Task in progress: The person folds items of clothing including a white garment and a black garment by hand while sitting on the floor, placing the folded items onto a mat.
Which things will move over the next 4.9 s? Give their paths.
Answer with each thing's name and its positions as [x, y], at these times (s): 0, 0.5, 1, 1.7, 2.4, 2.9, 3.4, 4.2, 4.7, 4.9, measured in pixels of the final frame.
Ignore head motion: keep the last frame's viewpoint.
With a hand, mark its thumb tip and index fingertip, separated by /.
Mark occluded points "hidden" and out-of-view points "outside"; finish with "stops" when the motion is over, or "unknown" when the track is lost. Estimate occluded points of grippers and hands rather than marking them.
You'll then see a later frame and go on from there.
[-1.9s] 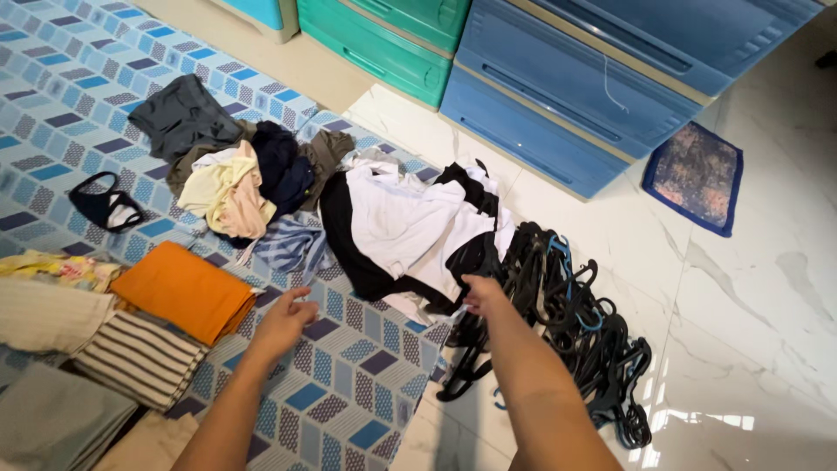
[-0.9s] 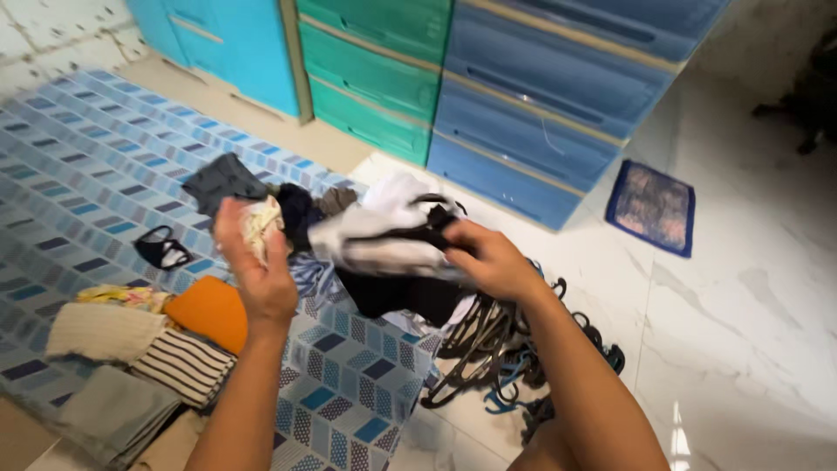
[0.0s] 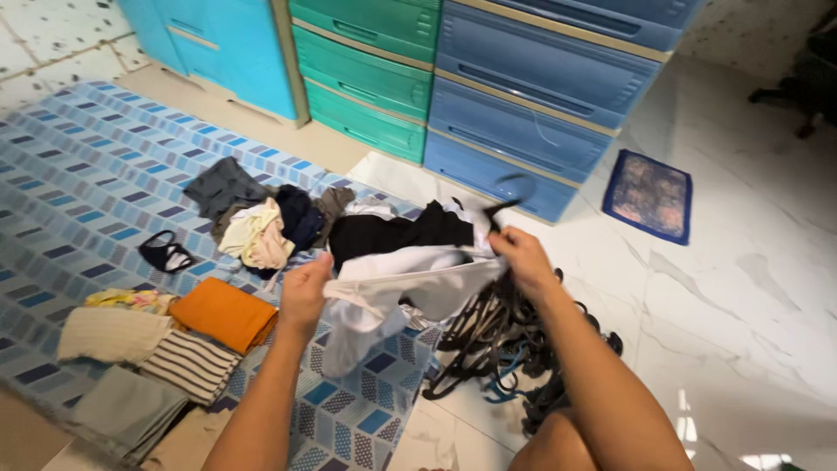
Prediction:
white garment: [392, 288] [414, 291] [387, 310] [393, 330] [412, 340] [396, 286] [341, 300] [388, 290] [336, 309] [333, 313]
black plastic hanger: [477, 242] [482, 182] [518, 207] [632, 254] hidden hidden hidden hidden hidden hidden
left hand: [326, 258]/[329, 287] [417, 297]/[401, 268] [447, 309]/[450, 305] [413, 317]/[407, 287] [413, 322]/[418, 308] [347, 321]/[346, 315] [285, 286]/[301, 290] [359, 318]/[373, 306] [284, 296]/[317, 272] [285, 298]/[322, 278]
right hand: [489, 236]/[490, 244] [476, 235]/[477, 245] [513, 223]/[512, 229] [618, 295]/[612, 314] [479, 339]/[484, 297] [465, 214]/[454, 208] [470, 228]/[457, 223] [445, 237]/[441, 180] [391, 327]/[389, 329] [370, 296]/[343, 317]

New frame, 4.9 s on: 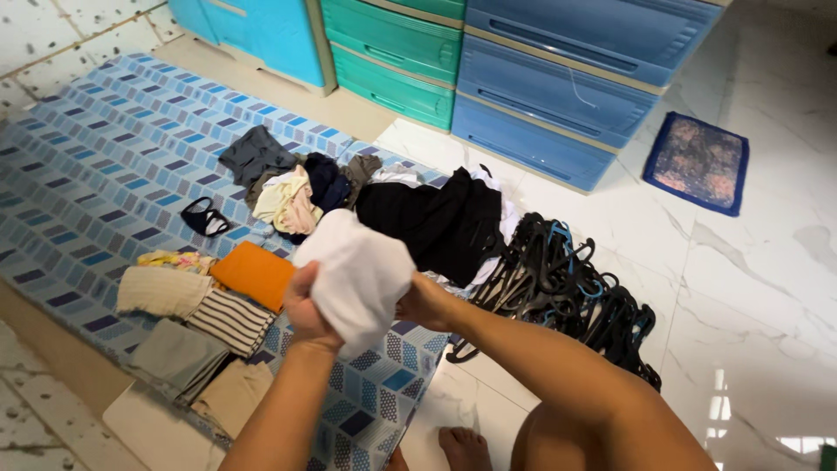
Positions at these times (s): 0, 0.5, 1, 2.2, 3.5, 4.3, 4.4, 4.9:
white garment: [357, 277] [334, 302] [337, 265] [345, 281] [365, 270] [379, 255] [379, 247] [383, 253]
left hand: [309, 261]/[345, 242] [246, 261]/[295, 237] [193, 251]/[221, 237] [186, 250]/[216, 242] [251, 244]/[245, 236] [230, 246]/[234, 238] stops
right hand: [393, 261]/[367, 281] [385, 277]/[370, 278] [433, 236]/[422, 231] [442, 233]/[433, 220] [456, 210]/[447, 207] [490, 195]/[482, 188] [496, 184]/[490, 176] [491, 200]/[481, 199]

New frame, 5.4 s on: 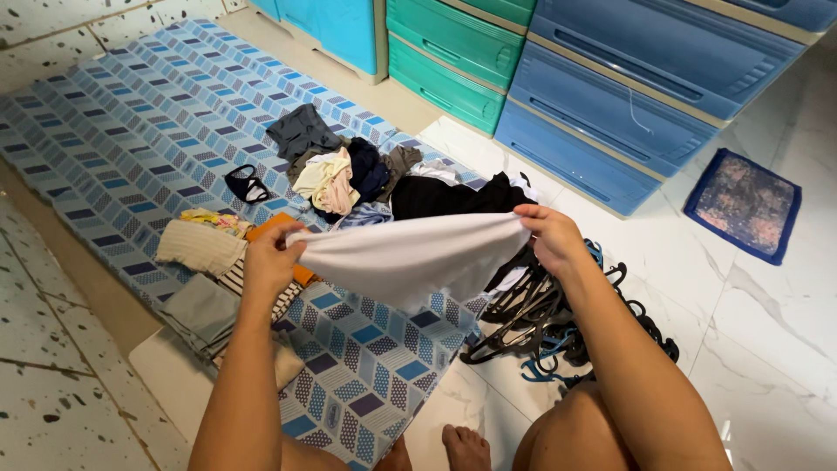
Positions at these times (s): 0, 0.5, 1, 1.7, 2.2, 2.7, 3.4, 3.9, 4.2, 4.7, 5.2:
white garment: [412, 255] [412, 253] [390, 230] [395, 326] [394, 308] [384, 265] [392, 272] [398, 291] [384, 275] [436, 158] [405, 275]
left hand: [304, 244]/[300, 225] [313, 268]/[314, 256] [279, 221]/[285, 209] [312, 385]/[317, 384] [313, 326]/[315, 316] [285, 257]/[289, 245] [293, 268]/[289, 252] [289, 270]/[289, 259] [286, 268]/[283, 261] [278, 227]/[276, 220] [298, 276]/[292, 275]
right hand: [523, 217]/[517, 210] [519, 241]/[518, 230] [524, 192]/[522, 187] [484, 353]/[483, 349] [478, 312]/[482, 311] [511, 248]/[499, 239] [520, 231]/[515, 224] [510, 259]/[500, 248] [513, 248]/[510, 242] [532, 168]/[530, 165] [528, 257]/[524, 254]

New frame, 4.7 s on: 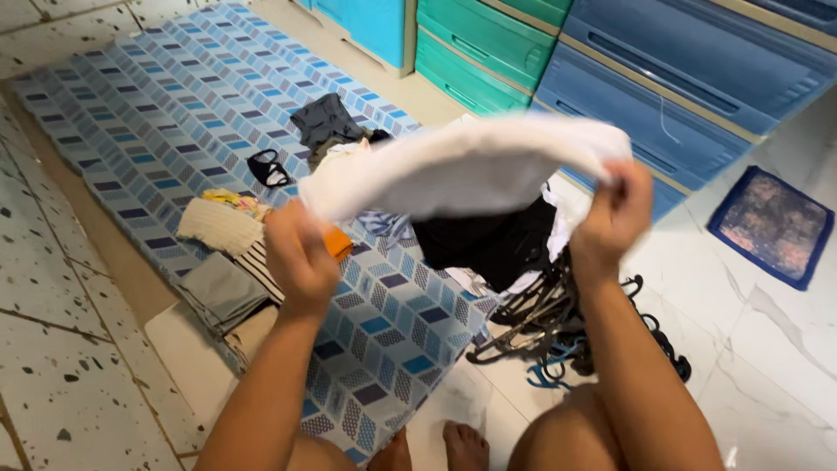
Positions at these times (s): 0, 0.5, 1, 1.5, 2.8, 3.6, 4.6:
white garment: [458, 164] [421, 277] [421, 287] [407, 234] [476, 259] [460, 290] [415, 261]
left hand: [306, 223]/[304, 216] [319, 272]/[313, 271] [319, 275]/[315, 274] [304, 254]/[305, 252] [260, 295]/[245, 298] [467, 242]/[457, 236] [404, 214]/[395, 215]
right hand: [551, 178]/[549, 175] [544, 266]/[540, 262] [535, 263]/[531, 264] [530, 238]/[524, 232] [712, 221]/[685, 201] [466, 237]/[470, 234] [444, 270]/[448, 243]

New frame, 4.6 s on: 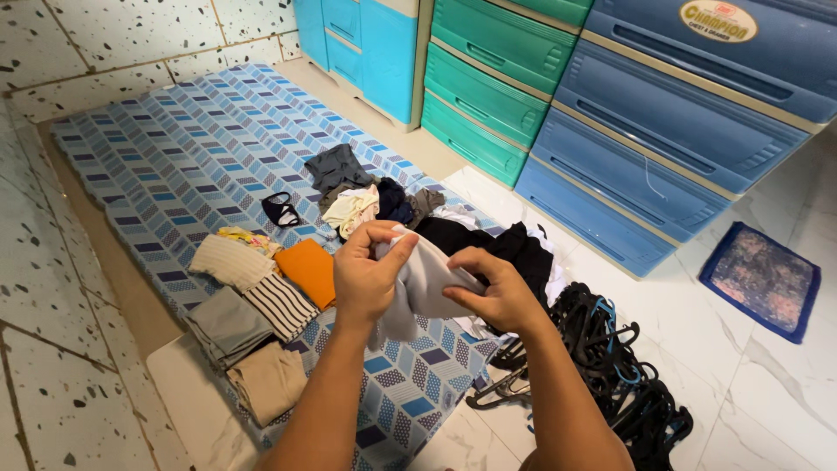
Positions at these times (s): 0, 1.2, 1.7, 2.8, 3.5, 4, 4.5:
white garment: [418, 285] [383, 304] [420, 290] [426, 321] [411, 293] [421, 295] [427, 289]
left hand: [411, 240]/[402, 241] [361, 249]/[355, 249] [358, 254]/[345, 247] [325, 249]/[397, 252] [393, 279]/[382, 251] [379, 264]/[380, 262] [385, 277]/[407, 277]
right hand: [445, 295]/[449, 269] [438, 291]/[457, 290] [481, 266]/[485, 244] [465, 249]/[449, 252] [446, 292]/[441, 263] [467, 266]/[466, 265] [479, 250]/[459, 258]

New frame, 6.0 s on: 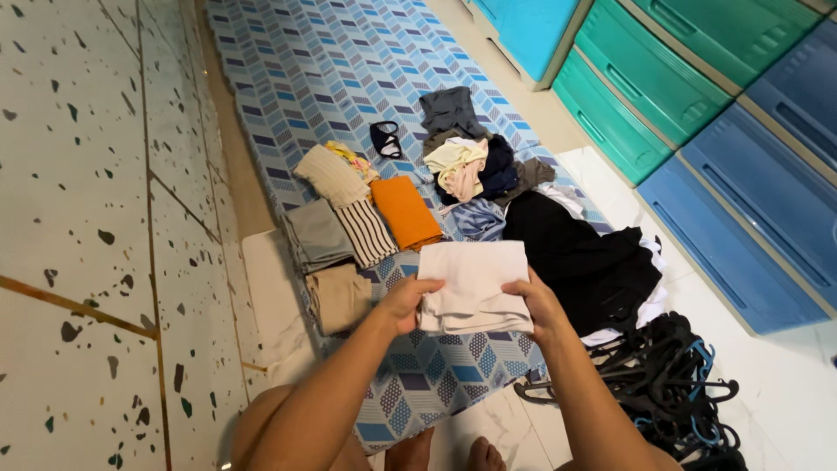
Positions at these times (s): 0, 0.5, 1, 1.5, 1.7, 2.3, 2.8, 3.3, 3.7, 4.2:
white garment: [473, 285] [452, 301] [462, 283] [474, 278] [473, 283] [483, 292] [480, 311] [456, 297] [449, 298] [461, 295]
left hand: [444, 280]/[454, 274] [436, 297]/[446, 287] [398, 243]/[450, 253] [463, 278]/[454, 242] [464, 302]/[464, 262] [463, 290]/[460, 271] [460, 296]/[475, 290] [458, 303]/[459, 294] [452, 304]/[444, 296] [419, 268]/[447, 275]
right hand: [504, 288]/[499, 262] [496, 283]/[508, 251] [491, 290]/[484, 262] [495, 285]/[510, 237] [499, 313]/[488, 269] [512, 283]/[511, 265] [512, 287]/[508, 259] [460, 296]/[463, 291] [451, 290]/[457, 283] [485, 285]/[472, 266]

